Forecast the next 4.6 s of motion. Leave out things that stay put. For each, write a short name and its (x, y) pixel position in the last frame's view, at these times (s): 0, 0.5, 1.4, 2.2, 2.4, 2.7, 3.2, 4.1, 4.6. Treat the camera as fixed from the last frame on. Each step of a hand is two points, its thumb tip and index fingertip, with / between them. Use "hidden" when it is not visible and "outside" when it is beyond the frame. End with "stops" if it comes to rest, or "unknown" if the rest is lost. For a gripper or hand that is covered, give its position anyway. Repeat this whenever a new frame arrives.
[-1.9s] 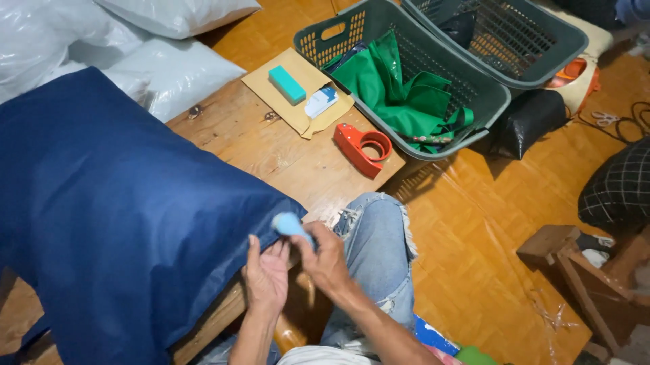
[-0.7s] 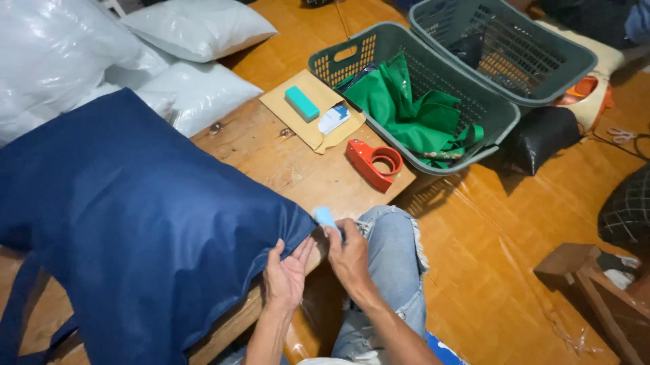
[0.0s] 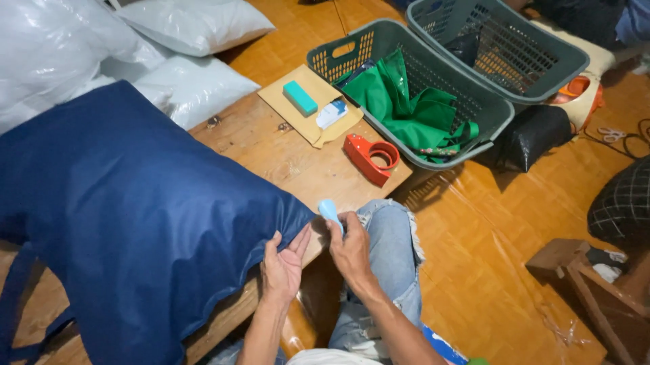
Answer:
pillow in a navy bag with clear front: (137, 218) (128, 222) (127, 209) (131, 215) (116, 231) (130, 227) (114, 232) (108, 235) (40, 211)
small light blue brush: (329, 211) (314, 216) outside (173, 326) (266, 232) (279, 227) (271, 229) (242, 237) (218, 284)
left hand: (279, 233)/(284, 219) (264, 244)/(285, 232) outside outside outside outside outside outside (103, 350)/(88, 337)
right hand: (330, 222)/(333, 222) (323, 227)/(324, 229) outside/(154, 362) (192, 331)/(194, 328) (269, 250)/(279, 240) (271, 246)/(283, 244) (259, 251)/(281, 238) (229, 259)/(239, 232) (207, 307)/(212, 301)

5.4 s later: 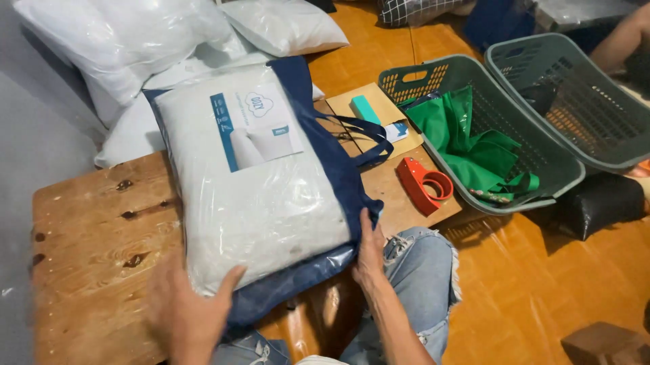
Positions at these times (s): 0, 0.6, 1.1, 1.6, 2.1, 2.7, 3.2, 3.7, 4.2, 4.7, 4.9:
pillow in a navy bag with clear front: (262, 180) (236, 161) (233, 163) (234, 168) (233, 171) (238, 172) (236, 175) (233, 178) stops
small light blue brush: (326, 242) (377, 220) (213, 318) (249, 289) (237, 297) (228, 309) (265, 275) (275, 269) (261, 283) stops
left hand: (239, 270)/(184, 254) (189, 317)/(200, 315) (197, 325)/(203, 329) (188, 329)/(203, 323) (202, 323)/(212, 320) (213, 309)/(234, 304) (209, 313)/(239, 306) (219, 299)/(250, 289) (224, 300)/(254, 290) (234, 292)/(263, 284) (232, 293)/(262, 288)
right hand: (366, 213)/(357, 209) (372, 238)/(363, 246) (243, 331)/(218, 311) (261, 304)/(247, 285) (256, 310)/(241, 290) (254, 319)/(238, 298) (279, 293)/(266, 270) (284, 290)/(275, 266) (277, 298)/(266, 275) (284, 300)/(270, 276) (281, 295)/(271, 272)

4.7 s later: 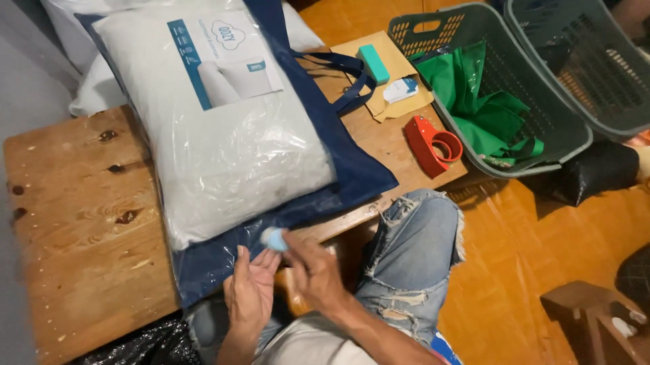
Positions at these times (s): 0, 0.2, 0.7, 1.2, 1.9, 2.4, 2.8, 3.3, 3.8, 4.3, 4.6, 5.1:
pillow in a navy bag with clear front: (234, 132) (233, 131) (226, 136) (221, 140) (226, 143) (222, 144) (225, 141) (228, 140) (222, 146) (231, 143) stops
small light blue brush: (274, 239) (271, 241) (271, 241) (319, 219) (302, 233) (333, 219) (341, 218) (321, 233) (347, 226) (363, 223) (378, 220) (373, 236)
left hand: (239, 250)/(268, 243) (237, 251)/(268, 247) (252, 240)/(278, 235) (243, 251)/(268, 254) (262, 244)/(285, 249) (279, 238)/(303, 234) (278, 238)/(303, 231) (296, 231)/(316, 233) (305, 222)/(327, 228) (319, 221)/(340, 220) (331, 219)/(356, 231) (324, 220)/(346, 235)
right hand: (293, 259)/(280, 235) (290, 254)/(281, 231) (290, 257)/(280, 236) (326, 239)/(323, 215) (319, 253)/(311, 229) (339, 240)/(335, 216) (346, 237)/(345, 216) (336, 253)/(333, 228) (354, 243)/(352, 222) (366, 240)/(368, 218) (380, 239)/(382, 217) (378, 252)/(380, 230)

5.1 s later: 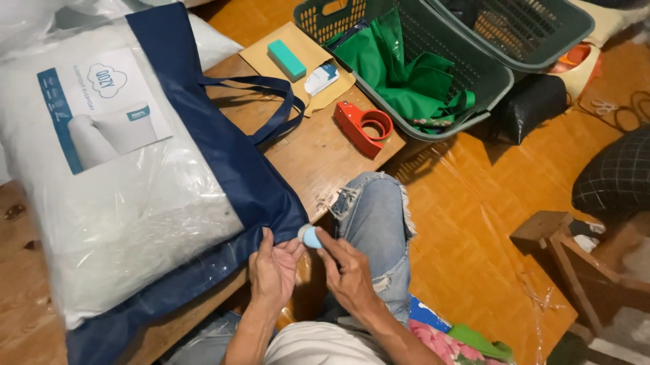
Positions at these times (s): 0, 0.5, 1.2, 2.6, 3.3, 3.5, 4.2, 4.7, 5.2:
pillow in a navy bag with clear front: (127, 182) (124, 176) (88, 193) (89, 175) (97, 174) stops
small light blue brush: (311, 236) (260, 256) (237, 215) (157, 271) (162, 259) (179, 273) (180, 264) (198, 264) (210, 259)
left hand: (263, 233)/(292, 240) (234, 275)/(245, 278) (143, 296)/(108, 303) (191, 274)/(179, 263) (146, 254)/(154, 237) (168, 250)/(155, 234) (167, 237)/(148, 239) (156, 237)/(142, 240) (200, 270)/(199, 265)
right hand: (321, 251)/(316, 229) (277, 264)/(267, 245) (249, 225)/(246, 217) (176, 263)/(182, 262) (176, 259)/(183, 260) (189, 270)/(198, 267) (192, 264)/(197, 261) (208, 264)/(217, 261) (224, 263)/(229, 254)

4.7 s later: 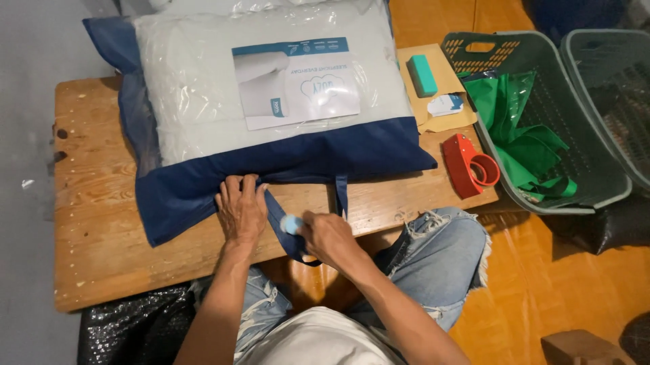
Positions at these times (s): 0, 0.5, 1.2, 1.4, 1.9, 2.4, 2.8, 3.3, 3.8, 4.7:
small light blue brush: (290, 224) (308, 225) (297, 229) (315, 221) (329, 213) (320, 220) (317, 219) (327, 202) (330, 187) (321, 208)
left hand: (267, 184)/(257, 181) (289, 229)/(288, 225) (288, 228)/(288, 221) (286, 229)/(288, 223) (293, 239)/(286, 238) (294, 248)/(304, 230) (290, 258)/(301, 241) (328, 246)/(319, 216) (329, 253)/(321, 221) (323, 242)/(322, 224)
right hand: (300, 229)/(306, 229) (318, 234)/(323, 229) (313, 243)/(302, 226) (327, 238)/(317, 220) (337, 226)/(331, 213) (328, 229)/(322, 218) (329, 228)/(322, 215) (338, 213)/(331, 199) (340, 199)/(332, 186) (340, 209)/(330, 196)

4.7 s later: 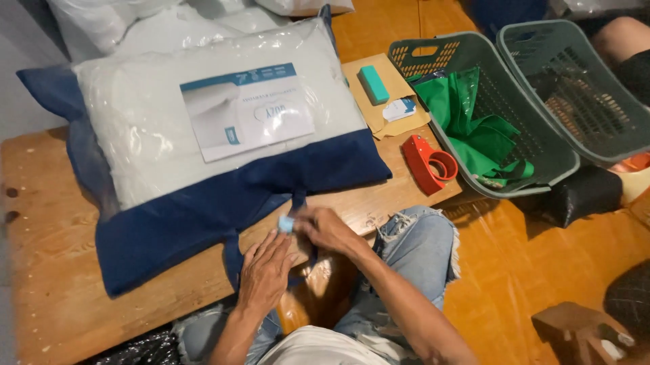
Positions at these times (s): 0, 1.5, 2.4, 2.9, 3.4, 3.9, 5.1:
pillow in a navy bag with clear front: (225, 144) (226, 123) (226, 122) (236, 127) (244, 126) (259, 120) (267, 105)
small light blue brush: (286, 223) (242, 126) (276, 162) (218, 112) (268, 149) (304, 159) (276, 101)
left hand: (293, 257)/(290, 239) (215, 106)/(215, 96) (219, 106)/(217, 98) (221, 107)/(221, 101) (252, 135)/(254, 128) (294, 179)/(295, 154) (193, 60)/(280, 59)
right hand: (305, 221)/(294, 210) (268, 138)/(244, 125) (295, 175)/(281, 159) (239, 126)/(219, 108) (282, 168)/(276, 142) (319, 178)/(308, 154) (298, 122)/(285, 93)

